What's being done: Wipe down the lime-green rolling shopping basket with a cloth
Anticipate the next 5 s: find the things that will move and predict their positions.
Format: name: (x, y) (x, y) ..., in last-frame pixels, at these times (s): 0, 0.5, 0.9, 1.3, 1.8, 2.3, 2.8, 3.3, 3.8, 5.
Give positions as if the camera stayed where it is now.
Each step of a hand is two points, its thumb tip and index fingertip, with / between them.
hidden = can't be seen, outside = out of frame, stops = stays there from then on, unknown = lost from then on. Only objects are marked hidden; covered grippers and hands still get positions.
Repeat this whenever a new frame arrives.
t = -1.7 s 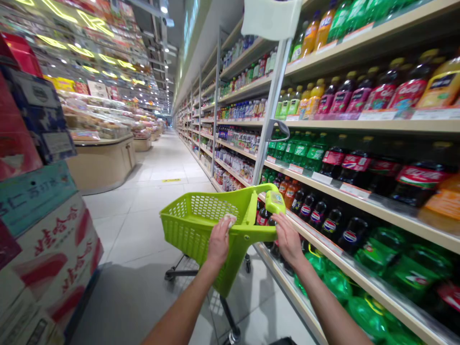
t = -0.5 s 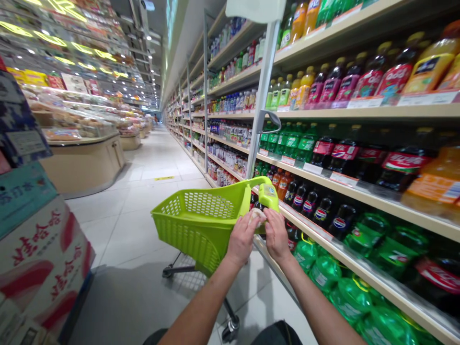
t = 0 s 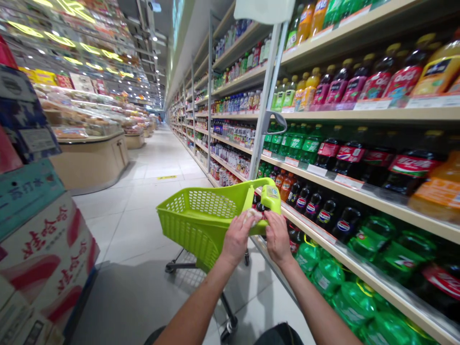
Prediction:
small white cloth: (254, 215) (239, 216) (254, 215) (257, 216) (266, 214) (263, 214) (265, 215) (255, 216) (257, 220) (245, 237)
left hand: (244, 230)/(252, 217) (231, 231)/(238, 217) (242, 231)/(252, 218) (247, 231)/(256, 218) (261, 230)/(268, 217) (253, 229)/(263, 217) (256, 230)/(265, 218) (246, 230)/(255, 217) (249, 238)/(259, 228) (239, 253)/(247, 246)

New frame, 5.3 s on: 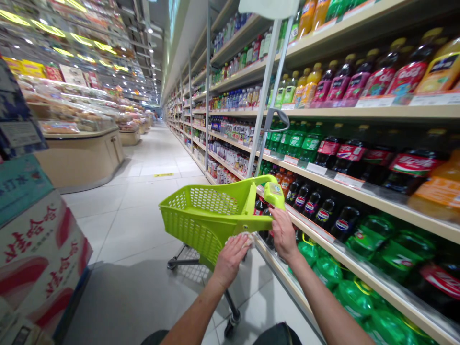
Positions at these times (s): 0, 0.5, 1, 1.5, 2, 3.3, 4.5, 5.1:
lime-green rolling shopping basket: (218, 220) (217, 221) (218, 220) (218, 220) (218, 220) (217, 222) (214, 244) (200, 261)
small white cloth: (248, 238) (240, 243) (238, 244) (237, 243) (239, 243) (219, 205) (249, 227) (220, 237)
left hand: (243, 253)/(250, 246) (237, 255)/(244, 248) (235, 258)/(242, 251) (235, 257)/(241, 250) (238, 256)/(245, 250) (215, 221)/(221, 206) (245, 240)/(251, 226) (214, 252)/(224, 239)
right hand: (274, 222)/(267, 209) (274, 223)/(267, 210) (274, 222)/(268, 210) (275, 222)/(268, 210) (274, 222)/(268, 210) (275, 220)/(267, 210) (274, 228)/(276, 225) (264, 243)/(267, 242)

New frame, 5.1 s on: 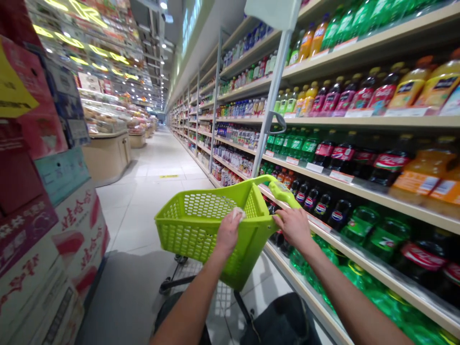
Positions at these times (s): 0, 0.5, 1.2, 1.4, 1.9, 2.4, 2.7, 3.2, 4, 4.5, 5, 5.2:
lime-green rolling shopping basket: (223, 230) (225, 228) (228, 232) (228, 231) (231, 231) (236, 229) (237, 230) (237, 229) (237, 227) (236, 228) stops
small white cloth: (238, 214) (217, 217) (224, 220) (204, 221) (196, 220) (189, 220) (185, 221) (221, 219) (256, 214) (239, 219) (218, 220) (188, 221)
left hand: (234, 225)/(241, 216) (217, 225)/(223, 216) (214, 226)/(222, 217) (201, 228)/(208, 216) (187, 229)/(196, 217) (185, 235)/(193, 219) (184, 233)/(191, 217) (214, 230)/(222, 216) (248, 227)/(256, 216) (230, 231)/(239, 217) (208, 234)/(218, 219) (185, 235)/(191, 218)
right hand: (274, 215)/(276, 217) (263, 221)/(265, 214) (269, 222)/(269, 215) (267, 222)/(268, 215) (262, 222)/(262, 217) (266, 221)/(263, 218) (266, 222)/(264, 217) (276, 218)/(273, 214) (286, 215)/(283, 209) (286, 215)/(283, 209) (274, 219)/(271, 213) (270, 218)/(268, 213)

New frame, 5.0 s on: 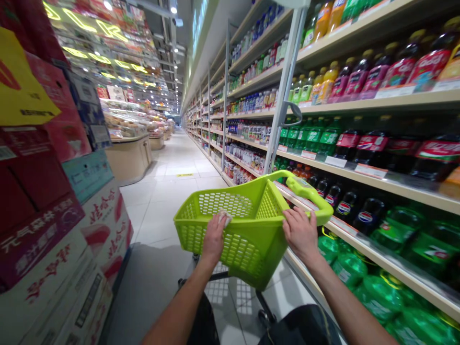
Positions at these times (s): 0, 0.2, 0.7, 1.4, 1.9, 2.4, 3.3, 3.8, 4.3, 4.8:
small white cloth: (225, 218) (196, 218) (205, 215) (205, 218) (185, 225) (207, 237) (242, 230) (264, 238) (278, 244) (278, 242)
left hand: (216, 232)/(225, 216) (193, 232)/(198, 215) (200, 228)/(207, 215) (198, 231)/(207, 218) (182, 242)/(186, 226) (200, 253)/(212, 238) (235, 243)/(244, 232) (257, 249)/(268, 241) (273, 253)/(281, 246) (274, 252)/(282, 244)
right hand: (285, 219)/(282, 212) (281, 218)/(279, 211) (273, 220)/(271, 213) (278, 222)/(276, 216) (276, 221)/(274, 215) (275, 221)/(274, 214) (291, 215)/(287, 208) (294, 213)/(293, 208) (291, 212)/(287, 207) (292, 214)/(288, 208)

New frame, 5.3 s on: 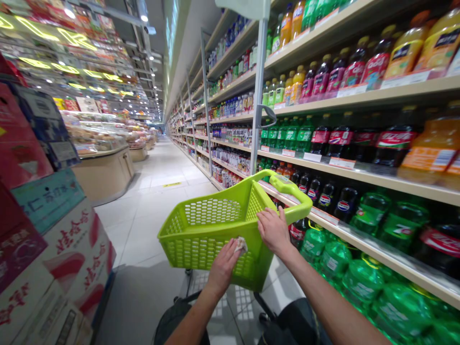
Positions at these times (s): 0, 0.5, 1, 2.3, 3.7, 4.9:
small white cloth: (240, 245) (225, 246) (210, 239) (184, 261) (199, 223) (233, 219)
left hand: (233, 256)/(243, 244) (217, 257)/(227, 244) (202, 255)/(211, 241) (174, 279)/(186, 258) (192, 235)/(195, 217) (238, 230)/(242, 217)
right hand: (259, 220)/(255, 214) (261, 221)/(257, 215) (264, 220)/(261, 215) (267, 219)/(265, 215) (264, 219)/(261, 214) (262, 223)/(258, 217)

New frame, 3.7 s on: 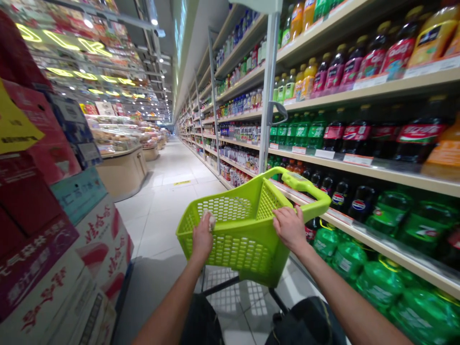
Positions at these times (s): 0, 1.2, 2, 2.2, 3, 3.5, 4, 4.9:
lime-green rolling shopping basket: (243, 230) (241, 233) (239, 234) (237, 233) (241, 231) (247, 231) (255, 230) (261, 227)
small white cloth: (210, 220) (243, 216) (224, 220) (252, 214) (221, 222) (239, 221) (230, 228) (232, 229)
left hand: (204, 232)/(206, 214) (248, 227)/(252, 215) (221, 231)/(228, 217) (249, 229)/(256, 216) (218, 233)/(223, 222) (235, 235)/(242, 223) (225, 239)/(227, 220) (213, 260)/(216, 237)
right hand: (274, 217)/(271, 212) (272, 221)/(268, 215) (268, 223)/(264, 214) (268, 223)/(264, 214) (277, 220)/(273, 212) (292, 217)/(285, 209) (279, 220)/(273, 209) (234, 247)/(226, 236)

